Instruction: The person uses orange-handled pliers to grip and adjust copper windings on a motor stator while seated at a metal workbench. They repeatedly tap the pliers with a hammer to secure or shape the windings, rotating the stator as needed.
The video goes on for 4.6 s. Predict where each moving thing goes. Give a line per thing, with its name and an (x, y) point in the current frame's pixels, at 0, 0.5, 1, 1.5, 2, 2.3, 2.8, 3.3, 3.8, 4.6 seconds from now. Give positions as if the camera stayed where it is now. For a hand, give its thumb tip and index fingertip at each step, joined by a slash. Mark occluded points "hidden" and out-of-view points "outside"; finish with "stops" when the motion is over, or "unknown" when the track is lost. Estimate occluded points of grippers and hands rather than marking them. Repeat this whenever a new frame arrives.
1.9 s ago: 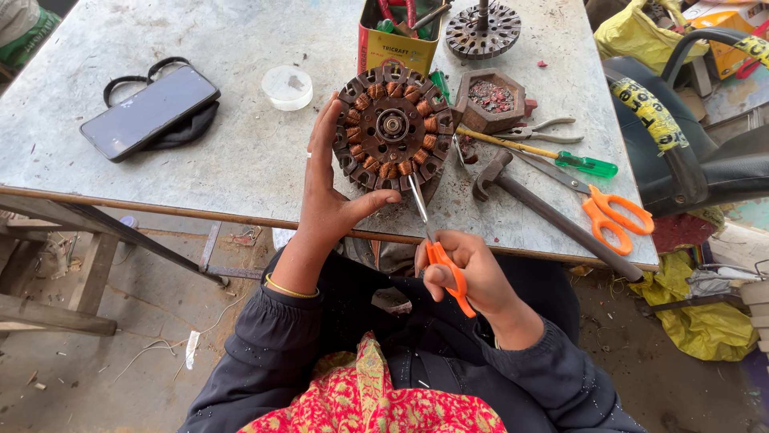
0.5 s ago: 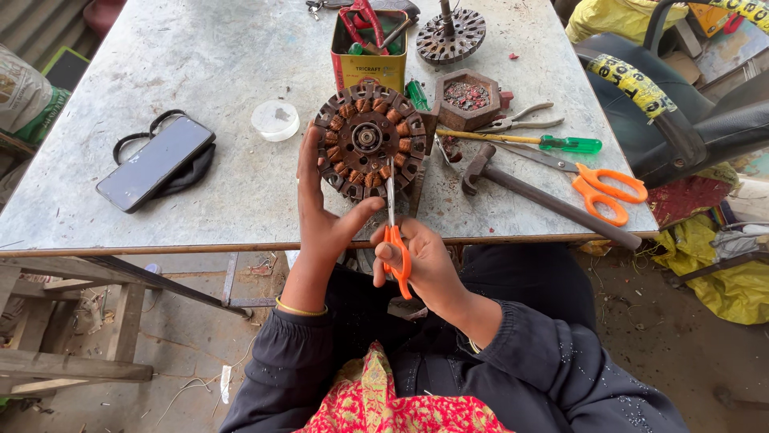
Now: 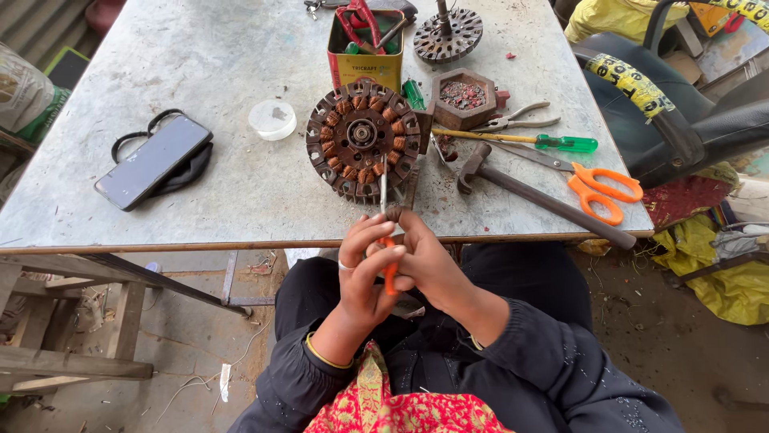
small orange-handled scissors: (384, 229) (368, 227) (365, 228) (370, 224) (364, 225) (362, 230) (361, 225) (359, 224) (357, 219) (362, 224)
claw hammer: (536, 196) (536, 196) (523, 192) (514, 192) (490, 200) (494, 211) (493, 210) (436, 203) (440, 198) (506, 190)
left hand: (413, 283)/(398, 248) (368, 270)/(374, 229) (335, 283)/(365, 218) (371, 258)/(378, 225) (353, 254)/(364, 212) (353, 253)/(346, 205) (347, 247)/(338, 206) (346, 243)/(338, 204) (349, 236)/(341, 207) (357, 243)/(359, 219)
right hand: (379, 249)/(375, 221) (477, 231)/(484, 196) (545, 217)/(553, 198) (535, 212)/(543, 195) (504, 247)/(502, 232) (497, 257)/(511, 222) (489, 255)/(501, 219) (469, 239)/(462, 198) (472, 240)/(461, 201) (500, 246)/(512, 201)

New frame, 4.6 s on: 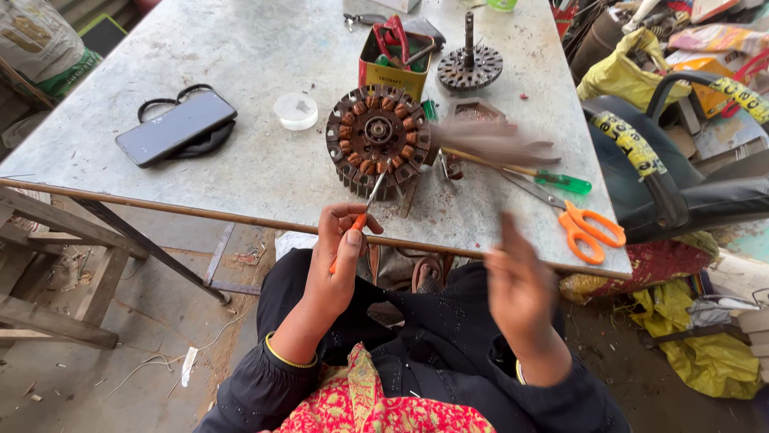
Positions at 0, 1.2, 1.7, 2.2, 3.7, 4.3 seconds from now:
small orange-handled scissors: (363, 214) (348, 210) (357, 214) (363, 221) (386, 220) (407, 212)
claw hammer: (502, 204) (438, 205) (444, 206) (439, 210) (521, 223) (521, 223)
left hand: (355, 231)/(361, 210) (310, 212)/(350, 194) (325, 223)/(355, 197) (363, 235)/(366, 193) (385, 258)/(382, 207) (339, 106)/(359, 85)
right hand: (488, 255)/(506, 213) (451, 246)/(455, 204) (458, 250)/(466, 207) (463, 256)/(466, 214) (391, 245)/(385, 222) (420, 223)/(391, 235)

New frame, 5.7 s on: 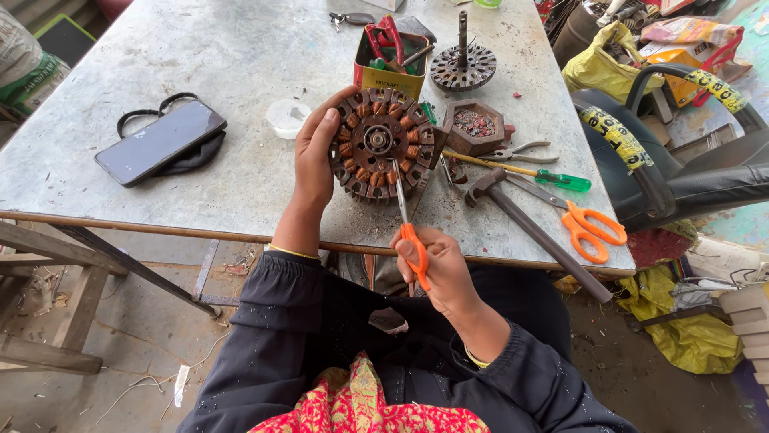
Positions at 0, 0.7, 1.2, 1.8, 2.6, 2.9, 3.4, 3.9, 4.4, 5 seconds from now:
small orange-handled scissors: (406, 224) (414, 224) (408, 219) (417, 230) (413, 228) (406, 244) (414, 234) (399, 235) (410, 228) (410, 227)
left hand: (332, 112)/(353, 90) (332, 115)/(349, 92) (331, 116)/(347, 91) (326, 120)/(340, 97) (332, 116)/(351, 98) (331, 115)/(351, 98) (328, 117)/(347, 98) (328, 116)/(349, 99) (329, 117)/(346, 98) (323, 114)/(339, 97)
right hand: (404, 243)/(392, 247) (419, 244)/(405, 246) (423, 236)/(396, 242) (405, 249)/(422, 241) (425, 247)/(398, 250) (397, 271)/(397, 259) (414, 256)/(404, 256) (397, 256)/(384, 254) (416, 252)/(398, 251) (403, 253)/(416, 240)

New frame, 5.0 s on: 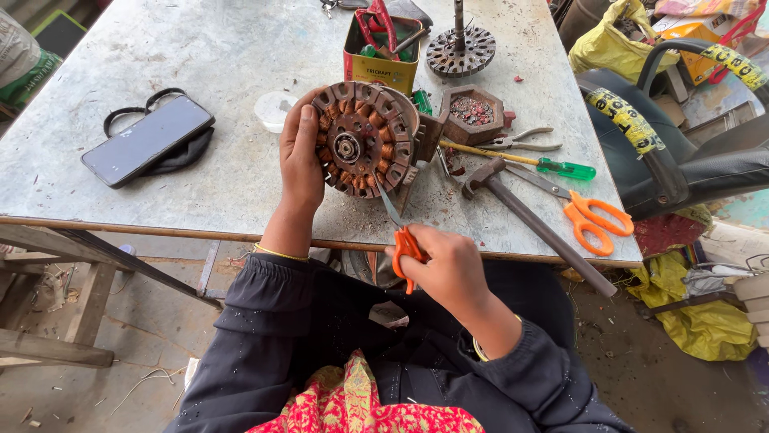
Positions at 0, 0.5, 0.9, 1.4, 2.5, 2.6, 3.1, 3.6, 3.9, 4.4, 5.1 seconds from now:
small orange-handled scissors: (401, 227) (400, 230) (399, 225) (402, 225) (403, 226) (402, 233) (398, 244) (414, 276) (451, 265) (422, 246) (475, 253)
motor stator with copper windings: (359, 141) (357, 143) (358, 141) (354, 142) (370, 150) stops
left hand: (305, 112)/(323, 93) (308, 113)/(323, 94) (303, 112)/(320, 91) (304, 111)/(322, 91) (389, 98)/(389, 106) (390, 100)/(391, 109) (384, 100)/(396, 112) (384, 96)/(388, 109) (381, 97)/(386, 109) (380, 98)/(387, 109) (363, 71)/(356, 43)
right hand: (394, 254)/(408, 241) (411, 246)/(391, 255) (414, 242)/(391, 249) (395, 247)/(407, 230) (419, 241)/(384, 252) (421, 248)/(385, 259) (387, 269)/(385, 268) (406, 318)/(407, 299) (476, 286)/(436, 293) (443, 257)/(408, 277) (507, 281)/(450, 274)

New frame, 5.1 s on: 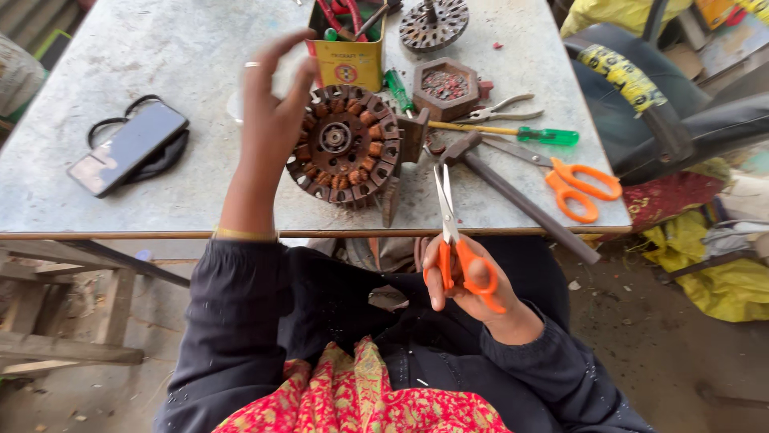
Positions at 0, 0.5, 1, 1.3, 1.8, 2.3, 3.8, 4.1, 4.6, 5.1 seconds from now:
small orange-handled scissors: (452, 238) (467, 280) (425, 316) (425, 338) (414, 314) (434, 284) (532, 172) (520, 185) stops
large orange-handled scissors: (552, 167) (552, 167) (552, 167) (552, 167) (552, 167) (552, 167) (552, 167) (553, 173) (599, 164) (656, 208)
left hand: (315, 61)/(306, 33) (423, 288)/(408, 222) (416, 312)/(421, 274) (395, 293)/(411, 299) (383, 298)/(389, 255) (436, 354)/(426, 267) (394, 219)/(354, 177) (394, 222)/(340, 175) stops
right hand: (483, 264)/(431, 261) (454, 324)/(455, 286) (420, 355)/(425, 290) (460, 360)/(411, 351) (447, 341)/(406, 321) (434, 304)/(436, 255) (547, 188)/(545, 178) (599, 196)/(596, 181) (624, 202)/(634, 175) (669, 263)/(653, 241)

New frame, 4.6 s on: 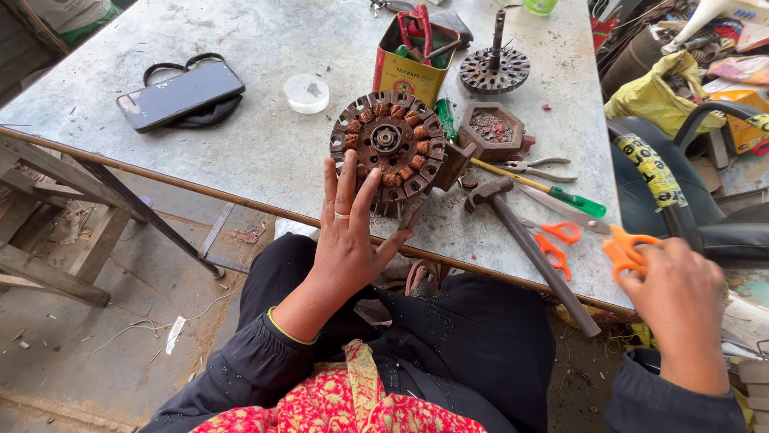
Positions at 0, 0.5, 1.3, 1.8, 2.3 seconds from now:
large orange-handled scissors: (609, 232) (652, 287) (496, 296) (491, 297) (491, 289)
left hand: (409, 236)/(376, 172) (410, 232)/(379, 167) (382, 226)/(354, 104) (385, 220)/(408, 95) (384, 217)/(400, 97)
right hand: (624, 273)/(639, 250) (654, 341)/(642, 317) (560, 324)/(505, 345) (524, 332)/(502, 339) (540, 317)/(503, 339)

